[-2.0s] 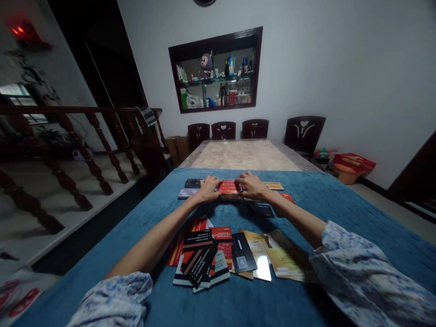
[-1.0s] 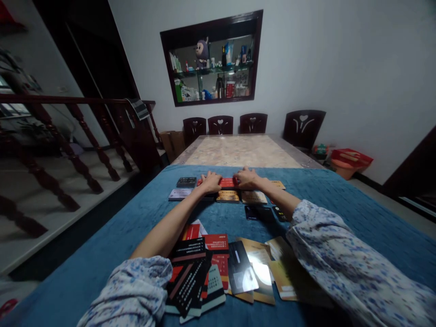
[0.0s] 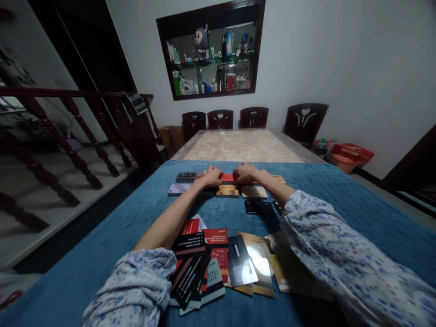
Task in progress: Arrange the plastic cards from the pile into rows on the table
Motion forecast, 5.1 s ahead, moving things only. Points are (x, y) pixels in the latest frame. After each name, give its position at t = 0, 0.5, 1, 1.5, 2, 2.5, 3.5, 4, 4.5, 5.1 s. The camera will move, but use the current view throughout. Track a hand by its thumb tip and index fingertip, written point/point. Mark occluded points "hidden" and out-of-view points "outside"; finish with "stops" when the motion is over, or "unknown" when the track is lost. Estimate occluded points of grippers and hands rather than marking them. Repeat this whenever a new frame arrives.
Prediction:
black and gold card: (293, 265) (293, 265) (293, 265) (293, 265) (293, 265) (293, 265) (302, 261) (301, 257) (297, 242) (290, 232)
left hand: (218, 183)/(223, 181) (218, 181)/(225, 177) (223, 187)/(229, 181) (236, 203)/(246, 196) (257, 232)/(272, 226) (276, 266)/(285, 273) (291, 266)/(287, 262) (285, 259)/(279, 266) (277, 239)/(286, 244) (270, 231)/(281, 232)
right hand: (235, 183)/(235, 180) (235, 181)/(233, 174) (248, 182)/(246, 182) (262, 196)/(258, 197) (277, 214)/(274, 215) (296, 236)/(294, 237) (312, 275)/(300, 257) (319, 269)/(304, 261) (318, 247)/(304, 241) (312, 239)/(298, 227)

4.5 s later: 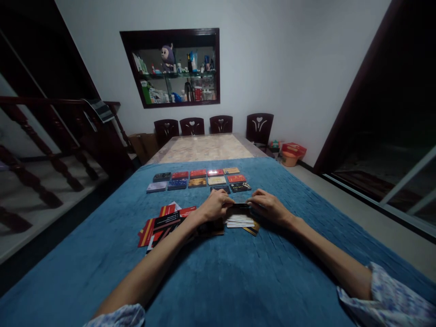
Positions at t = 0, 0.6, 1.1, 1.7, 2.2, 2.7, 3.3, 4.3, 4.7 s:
black and gold card: (240, 205) (238, 201) (237, 200) (239, 198) (239, 196) (243, 191) (241, 184) stops
left hand: (229, 207)/(235, 209) (226, 202)/(232, 202) (223, 204)/(231, 198) (224, 203)/(231, 194) (229, 205)/(233, 192) (236, 200)/(236, 190) (235, 191)/(235, 185) stops
right hand: (249, 203)/(245, 204) (249, 202)/(242, 197) (249, 202)/(241, 194) (250, 203)/(242, 190) (250, 204)/(243, 189) (255, 198)/(246, 185) (252, 189)/(244, 181) (250, 190)/(243, 184) (251, 190)/(244, 185)

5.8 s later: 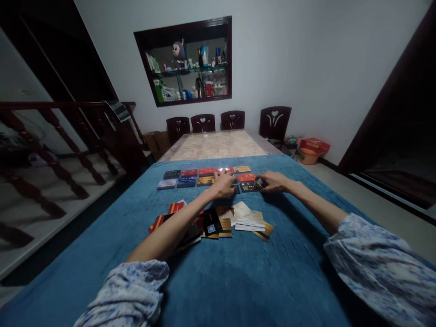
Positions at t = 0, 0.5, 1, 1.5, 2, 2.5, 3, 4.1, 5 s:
black card with white text: hidden hidden hidden (176, 218) (176, 219) (178, 219) (174, 216) (178, 209) (179, 205)
left hand: (234, 188)/(237, 186) (210, 191)/(213, 194) (186, 205)/(190, 208) (170, 219)/(174, 216) (170, 231)/(176, 221) (171, 228)/(175, 225) (162, 220)/(170, 219) (167, 216)/(173, 208) (169, 216)/(173, 200)
right hand: (262, 189)/(256, 182) (246, 182)/(245, 184) (217, 190)/(216, 193) (189, 213)/(185, 208) (184, 229)/(183, 219) (185, 224)/(186, 220) (185, 210)/(186, 213) (192, 207)/(183, 202) (192, 210)/(185, 196)

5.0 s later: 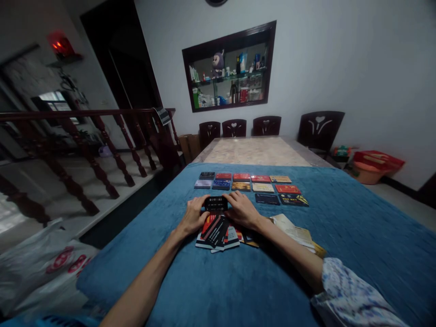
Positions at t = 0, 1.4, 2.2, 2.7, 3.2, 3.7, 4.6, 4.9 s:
black card with white text: (216, 203) (210, 197) (207, 178) (208, 173) stops
left hand: (206, 212)/(211, 197) (202, 203)/(210, 195) (199, 185)/(206, 179) (200, 178)/(206, 174) (201, 177)/(206, 174) (201, 178)/(206, 178) (199, 178)/(206, 171) (198, 180)/(206, 174)
right hand: (227, 211)/(221, 196) (219, 205)/(218, 195) (214, 186)/(214, 180) (214, 179)/(214, 174) (214, 177)/(214, 174) stops

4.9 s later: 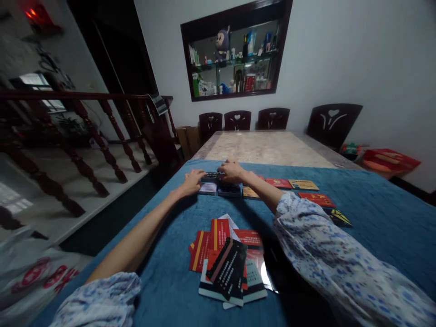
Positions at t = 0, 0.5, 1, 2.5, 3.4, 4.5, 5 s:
red card with gold stripe: (219, 233) (219, 233) (219, 233) (203, 234) (202, 225) (201, 215) (201, 212)
left hand: (198, 183)/(208, 175) (204, 206)/(215, 203) (209, 229)/(226, 225) (192, 227)/(201, 224) (192, 230)/(199, 225) (190, 215)/(197, 206) (193, 218)/(196, 209)
right hand: (220, 176)/(218, 175) (221, 188)/(218, 188) (222, 207)/(220, 209) (200, 245)/(210, 225) (210, 232)/(209, 228) (217, 213)/(208, 204) (215, 215)/(206, 204)

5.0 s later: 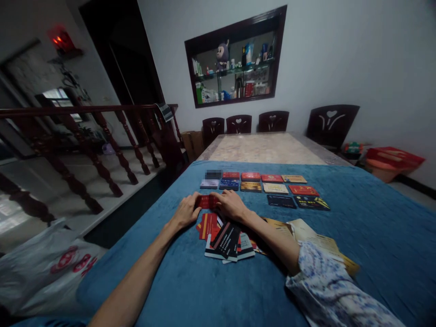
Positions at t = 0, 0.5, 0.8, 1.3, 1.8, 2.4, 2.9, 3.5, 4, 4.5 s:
red card with gold stripe: (206, 202) (205, 199) (206, 200) (212, 199) (228, 191) (245, 178) (251, 173) stops
left hand: (199, 207)/(202, 200) (199, 206)/(202, 196) (200, 208)/(203, 195) (206, 206)/(210, 194) (218, 198)/(222, 188) (237, 184)/(239, 177) (245, 178)/(246, 173) (244, 178)/(245, 174) (244, 178)/(244, 177) (242, 179)/(245, 178)
right hand: (218, 204)/(210, 195) (218, 204)/(211, 191) (219, 203)/(213, 191) (224, 205)/(220, 194) (238, 198)/(237, 192) (255, 184)/(254, 180) (261, 178)/(258, 175) (259, 178)/(257, 175) stops

